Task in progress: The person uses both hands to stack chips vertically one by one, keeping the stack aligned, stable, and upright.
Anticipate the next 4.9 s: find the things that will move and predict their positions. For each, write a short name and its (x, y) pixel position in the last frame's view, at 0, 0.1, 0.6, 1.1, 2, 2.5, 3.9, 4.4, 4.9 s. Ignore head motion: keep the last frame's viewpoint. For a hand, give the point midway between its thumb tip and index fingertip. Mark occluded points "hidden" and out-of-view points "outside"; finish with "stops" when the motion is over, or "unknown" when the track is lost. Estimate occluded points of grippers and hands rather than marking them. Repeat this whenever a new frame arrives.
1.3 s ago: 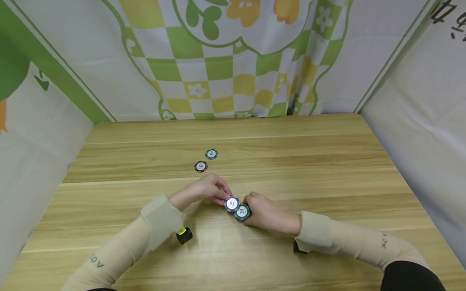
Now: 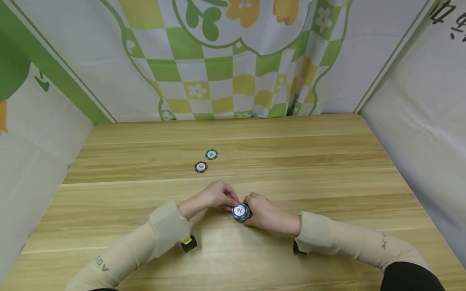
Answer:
left hand: (231, 204) (232, 204) (233, 205) (233, 205) (233, 205) (235, 202) (213, 175) (208, 168) (203, 161)

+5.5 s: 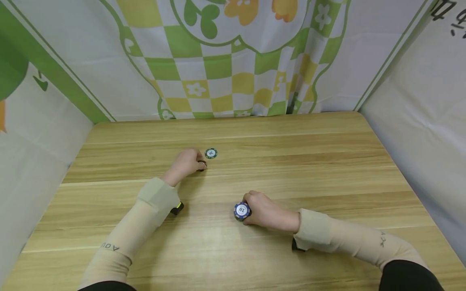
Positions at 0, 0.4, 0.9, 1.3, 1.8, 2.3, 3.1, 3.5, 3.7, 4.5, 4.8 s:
dark brown poker chip: (202, 166) (201, 165) (201, 166) (202, 166) (202, 165) (203, 168) (207, 178) (213, 182) (216, 184) (227, 193) (230, 197)
left hand: (198, 163) (197, 163) (196, 164) (198, 165) (197, 163) (196, 162) (201, 172) (207, 176) (210, 177) (220, 186) (223, 189)

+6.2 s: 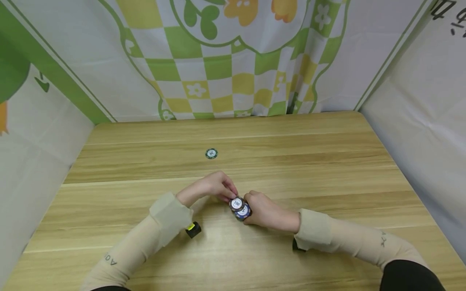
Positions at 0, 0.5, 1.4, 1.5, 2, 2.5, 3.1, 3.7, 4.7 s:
left hand: (229, 195) (230, 199) (233, 202) (233, 202) (233, 203) (232, 209) (233, 210) (234, 211) (225, 184)

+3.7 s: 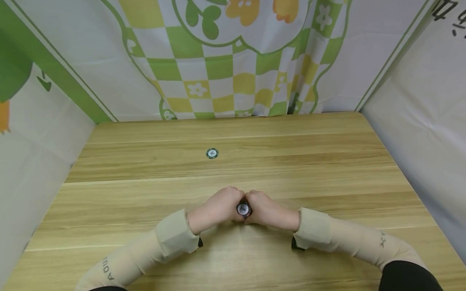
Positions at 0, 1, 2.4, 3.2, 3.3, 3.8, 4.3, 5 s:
left hand: (235, 211) (226, 184) (208, 153) (207, 155) (207, 155) (207, 156) (207, 154) (208, 158)

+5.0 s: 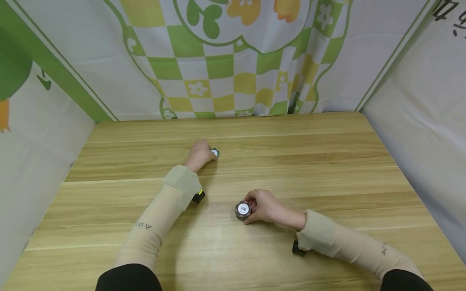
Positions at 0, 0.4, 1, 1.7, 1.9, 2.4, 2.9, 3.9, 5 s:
green poker chip: (214, 153) (214, 155) (220, 161) (229, 175) (231, 178) (237, 190) (240, 200) (242, 207) hidden
left hand: (208, 157) (206, 152) (211, 156) (221, 169) (224, 173) (230, 183) (233, 192) (236, 199) unknown

